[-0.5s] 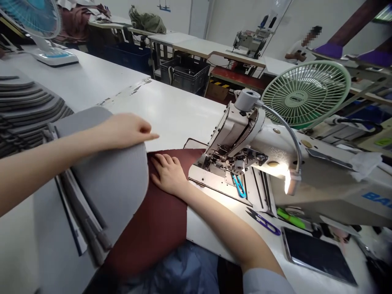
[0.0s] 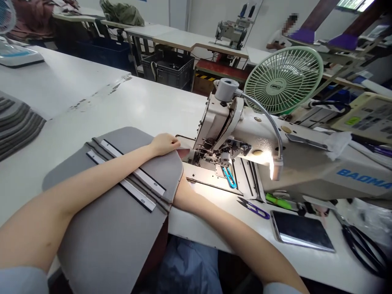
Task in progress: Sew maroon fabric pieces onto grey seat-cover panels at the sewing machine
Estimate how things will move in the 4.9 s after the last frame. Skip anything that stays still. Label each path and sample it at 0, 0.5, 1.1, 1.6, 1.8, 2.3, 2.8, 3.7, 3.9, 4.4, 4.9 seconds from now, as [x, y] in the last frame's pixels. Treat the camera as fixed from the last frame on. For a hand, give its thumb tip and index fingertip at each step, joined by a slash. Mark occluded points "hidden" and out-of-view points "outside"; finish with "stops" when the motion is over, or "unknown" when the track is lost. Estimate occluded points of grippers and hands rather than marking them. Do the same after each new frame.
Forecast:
grey seat-cover panel: [119, 188] [128, 182] [135, 185] [142, 177] [144, 176] [144, 173] [150, 173] [150, 170] [152, 164] [155, 157] [159, 149]
maroon fabric piece: [159, 245] [158, 244] [166, 240] [172, 232] [172, 231] [172, 232] [176, 232] [174, 235] [177, 234] [176, 233] [171, 227]
left hand: [180, 144]/[171, 151] [192, 151]/[186, 149] [179, 173]/[188, 165] [180, 172]/[191, 164] [180, 171]/[191, 163] [183, 170]/[192, 163] [188, 171]/[196, 164] [190, 168]/[196, 165] [187, 174]/[196, 168] [188, 172]/[191, 175] [183, 170]/[193, 165]

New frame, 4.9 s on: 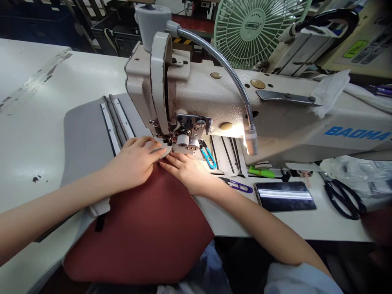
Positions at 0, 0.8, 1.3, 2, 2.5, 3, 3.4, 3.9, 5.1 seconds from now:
grey seat-cover panel: [107, 143] [114, 127] [112, 125] [108, 131] [103, 131] [103, 142] [96, 149] [94, 147] [100, 136]
maroon fabric piece: [141, 229] [126, 222] [114, 217] [113, 209] [113, 207] [103, 201] [81, 209] [103, 222] [138, 202]
left hand: [149, 161]/[163, 152] [131, 156]/[158, 153] [153, 159]/[162, 153] [163, 159]/[164, 156] [164, 158]/[167, 153] [105, 215]/[109, 202] [91, 237]/[120, 241] [87, 212]/[113, 204] [153, 170]/[166, 154]
right hand: [178, 177]/[161, 164] [176, 204]/[154, 188] [166, 193]/[149, 174] [155, 197]/[141, 178] [157, 185]/[152, 176] [145, 195]/[137, 184] [150, 217]/[144, 214] [150, 231]/[134, 227] [146, 230]/[131, 224]

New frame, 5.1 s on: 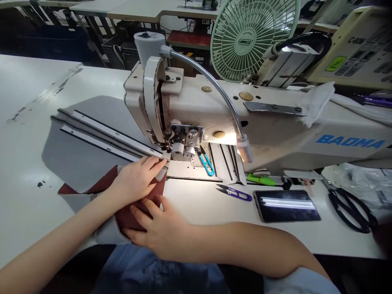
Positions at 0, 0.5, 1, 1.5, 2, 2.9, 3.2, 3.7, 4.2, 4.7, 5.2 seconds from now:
grey seat-cover panel: [101, 143] [99, 141] [99, 142] [102, 140] [104, 139] [100, 136] [101, 133] [104, 129] [102, 126] [106, 116] [104, 112]
maroon fabric piece: [135, 208] [131, 210] [134, 212] [136, 195] [138, 203] [138, 191] [137, 191] [123, 170] [149, 183] [106, 163] [110, 157]
left hand: [151, 176]/[164, 160] [151, 176]/[164, 162] [150, 174]/[167, 162] [154, 164]/[166, 157] [159, 168]/[166, 161] [159, 160]/[162, 162] [161, 164]/[162, 166] [164, 160]/[162, 165] [148, 175]/[156, 173] [153, 174]/[163, 171] [156, 167]/[161, 171]
right hand: [142, 237]/[126, 230] [142, 235]/[125, 228] [146, 241]/[130, 224] [152, 218]/[134, 209] [152, 216]/[135, 210] [151, 206]/[134, 201] [153, 200]/[137, 195] [151, 188]/[146, 185] [148, 211]/[142, 194] [147, 203]/[147, 184] [157, 195]/[150, 179]

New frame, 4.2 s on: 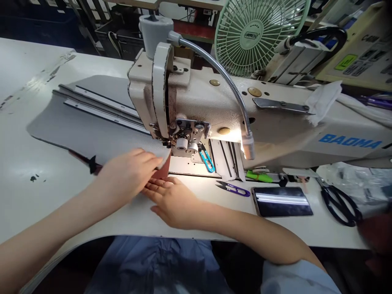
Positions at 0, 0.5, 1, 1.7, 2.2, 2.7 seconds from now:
grey seat-cover panel: [101, 118] [106, 108] [103, 104] [105, 96] [109, 97] [104, 96]
maroon fabric piece: [150, 178] [106, 158] [110, 151] [120, 142] [125, 138] [129, 137]
left hand: [149, 170]/[157, 169] [154, 170]/[164, 167] [157, 162]/[162, 167] [159, 154]/[164, 159] [157, 151]/[161, 155] [160, 147]/[161, 152]
right hand: [149, 206]/[142, 189] [148, 199]/[148, 180] [158, 191]/[151, 174] [157, 180]/[151, 163] [158, 175]/[153, 163] [158, 176]/[152, 165]

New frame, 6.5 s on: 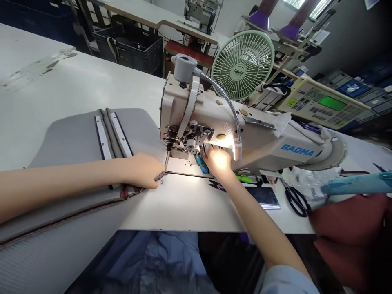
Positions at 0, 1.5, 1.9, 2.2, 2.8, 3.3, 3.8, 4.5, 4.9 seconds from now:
grey seat-cover panel: [98, 171] [103, 165] [109, 160] [108, 160] [108, 160] [107, 161] [107, 162] [110, 154] [112, 148]
maroon fabric piece: [124, 194] [110, 192] [113, 193] [113, 192] [115, 192] [120, 189] [119, 191] [101, 190] [94, 184]
white plastic strip with black edge: hidden [149, 225] [151, 219] [151, 220] [152, 219] [151, 219] [151, 219] [155, 215] [157, 210]
right hand: [208, 153]/[211, 155] [164, 181]/[161, 182] [163, 184]/[158, 177] [163, 184]/[158, 177] [163, 183]/[159, 176] [164, 181]/[159, 174] [164, 182]/[159, 175] [165, 178]/[160, 171] [156, 190]/[155, 188]

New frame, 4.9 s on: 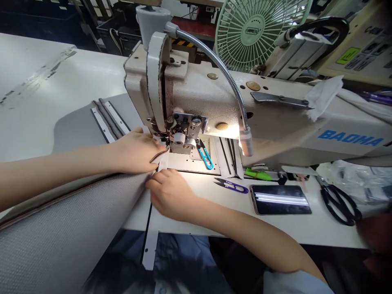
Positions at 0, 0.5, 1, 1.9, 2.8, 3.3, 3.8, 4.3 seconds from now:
grey seat-cover panel: [98, 147] [91, 143] [96, 140] [100, 138] [100, 133] [103, 122] [106, 119] [104, 110]
maroon fabric piece: [80, 187] [81, 204] [27, 247] [69, 230] [71, 179] [80, 169] [89, 164] [106, 152]
white plastic strip with black edge: [153, 211] [151, 206] [155, 195] [155, 186] [158, 178] [158, 178] [167, 158] hidden
left hand: [156, 158]/[159, 154] [158, 164]/[156, 165] [157, 163]/[162, 158] [160, 169]/[161, 169] [157, 174]/[164, 160] [161, 161]/[166, 159] [158, 175]/[161, 172] [156, 160]/[164, 159]
right hand: [151, 190]/[152, 186] [155, 190]/[155, 176] [157, 182]/[159, 170] [150, 199]/[158, 180] [161, 182]/[159, 176] [157, 184]/[160, 173] [163, 177]/[162, 178] [169, 169]/[166, 167]

